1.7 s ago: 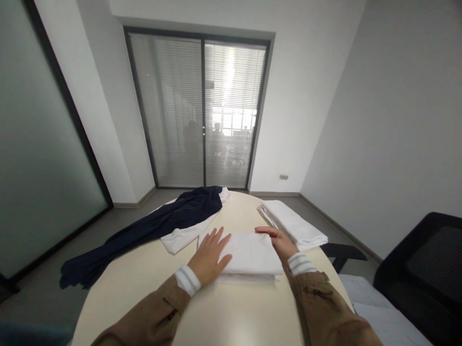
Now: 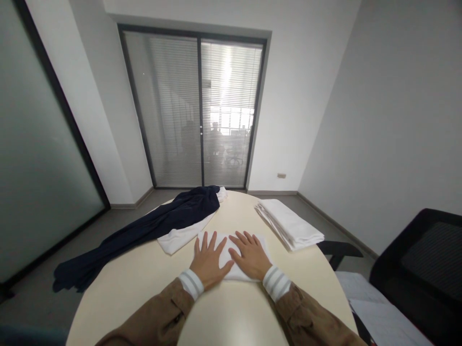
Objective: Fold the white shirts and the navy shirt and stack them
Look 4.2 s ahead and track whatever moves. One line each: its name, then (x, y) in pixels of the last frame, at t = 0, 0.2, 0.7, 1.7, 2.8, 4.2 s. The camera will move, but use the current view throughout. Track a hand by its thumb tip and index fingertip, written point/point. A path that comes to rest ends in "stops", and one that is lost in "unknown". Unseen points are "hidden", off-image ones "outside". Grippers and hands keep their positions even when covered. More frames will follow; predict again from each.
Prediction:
white shirt: (230, 256) (232, 256) (233, 256) (242, 245) (293, 213) (294, 217)
left hand: (230, 262)/(226, 238) (227, 256)/(221, 237) (206, 242)/(201, 231) (202, 228)/(202, 225) (213, 249)/(214, 238) (176, 214)/(177, 207)
right hand: (231, 249)/(230, 237) (241, 241)/(244, 232) (255, 234)/(257, 231) (266, 235)/(266, 227) (305, 216)/(333, 218) (241, 242)/(237, 230)

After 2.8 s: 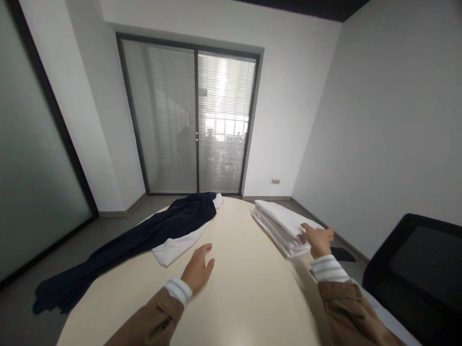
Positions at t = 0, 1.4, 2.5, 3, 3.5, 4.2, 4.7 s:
navy shirt: (139, 237) (145, 241) (173, 258) (181, 258) (190, 269) (194, 280) (212, 279)
left hand: (211, 259)/(212, 247) (174, 224)/(174, 216) (225, 268)/(215, 233) unknown
right hand: (300, 223)/(327, 225) (239, 251)/(235, 238) (230, 250)/(229, 233) (243, 249)/(241, 232) (250, 234)/(249, 234) (250, 246)/(240, 233) (259, 235)/(251, 230)

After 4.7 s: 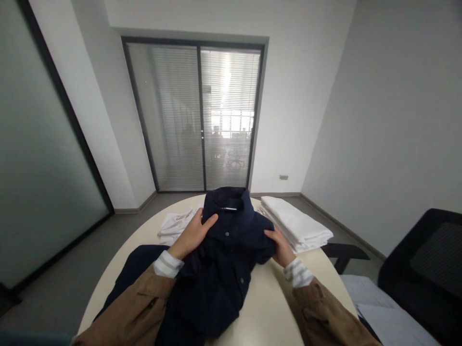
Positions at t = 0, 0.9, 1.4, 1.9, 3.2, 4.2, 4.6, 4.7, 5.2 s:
navy shirt: (215, 271) (212, 274) (208, 273) (213, 267) (212, 254) (215, 250) (216, 246) (214, 243) (213, 237)
left hand: (219, 216)/(217, 209) (200, 232)/(193, 229) (192, 220)/(193, 219) (194, 220)/(193, 213) (197, 224)/(190, 220) (198, 229)/(202, 231) (207, 236)/(200, 218) (199, 229)/(195, 213) (198, 228)/(194, 209)
right hand: (262, 230)/(255, 225) (262, 228)/(260, 217) (262, 240)/(257, 228) (255, 236)/(254, 228) (263, 249)/(263, 227) (239, 248)/(241, 232) (241, 243)/(240, 233) (244, 243)/(243, 235) (252, 239)/(252, 239)

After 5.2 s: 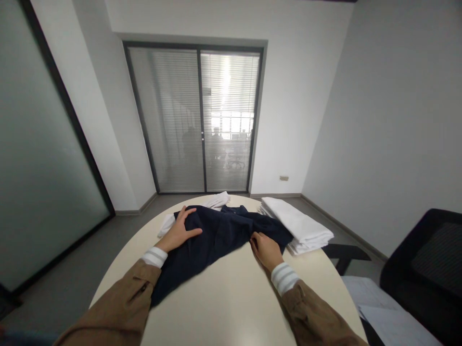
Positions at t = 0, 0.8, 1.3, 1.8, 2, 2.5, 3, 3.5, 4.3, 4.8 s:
navy shirt: (214, 238) (214, 237) (214, 241) (218, 243) (220, 245) (223, 247) (225, 243) (225, 254) (232, 265) (226, 267)
left hand: (199, 229)/(196, 210) (192, 216)/(192, 216) (199, 227)/(195, 216) (190, 231)/(196, 225) (192, 231)/(196, 227) (214, 271)/(217, 247) (208, 242)/(210, 248) (215, 267)/(213, 256) (219, 296)/(225, 266) (204, 222)/(204, 214)
right hand: (253, 240)/(253, 240) (245, 242)/(243, 244) (250, 234)/(254, 218) (257, 228)/(259, 219) (260, 229)/(261, 218) (257, 229)/(260, 220) (252, 240)/(249, 226) (269, 222)/(270, 216) (255, 293)/(244, 252) (252, 236)/(252, 229)

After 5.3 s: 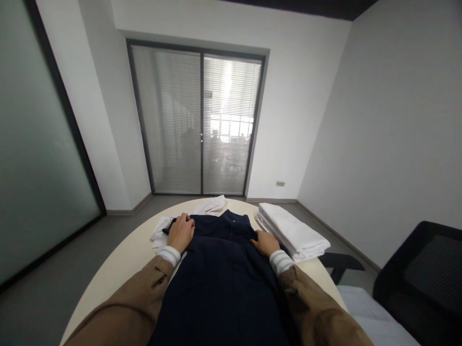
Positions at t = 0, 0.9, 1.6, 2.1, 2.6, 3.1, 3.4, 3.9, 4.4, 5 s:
navy shirt: (219, 273) (213, 255) (218, 261) (214, 265) (211, 261) (212, 262) (210, 262) (208, 259) (205, 260) (209, 270)
left hand: (193, 227)/(193, 227) (190, 207)/(192, 204) (199, 236)/(202, 223) (235, 291)/(243, 276) (224, 269)/(230, 267) (237, 311)/(248, 280) (235, 291)/(240, 289) (216, 252)/(217, 260) (215, 252)/(216, 261) (234, 308)/(239, 270)
right hand: (252, 239)/(254, 233) (245, 208)/(240, 204) (246, 229)/(250, 226) (259, 239)/(261, 238) (253, 242)/(257, 225) (252, 231)/(259, 219) (253, 234)/(260, 223) (247, 250)/(248, 227) (250, 261)/(241, 254) (263, 240)/(255, 242)

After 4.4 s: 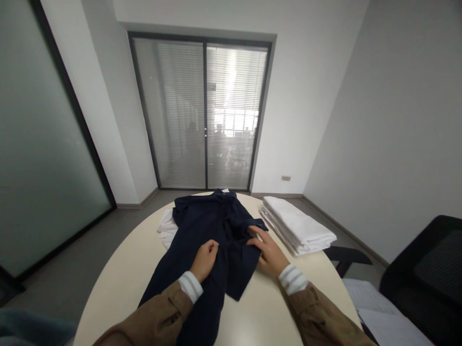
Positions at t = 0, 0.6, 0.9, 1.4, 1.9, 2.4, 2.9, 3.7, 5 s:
navy shirt: (210, 250) (214, 259) (215, 261) (215, 261) (223, 265) (220, 264) (213, 260) (217, 262) (213, 258)
left hand: (219, 243)/(221, 251) (238, 294)/(243, 260) (250, 318)/(261, 279) (250, 298)/(258, 283) (227, 263)/(225, 242) (253, 329)/(257, 284) (241, 274)/(241, 278) (271, 316)/(266, 312) (256, 295)/(255, 268)
right hand: (254, 251)/(245, 245) (268, 232)/(260, 234) (265, 230)/(265, 224) (251, 240)/(251, 224) (262, 297)/(250, 248) (263, 267)/(257, 242) (257, 265)/(256, 241) (255, 255)/(253, 246) (250, 222)/(257, 219)

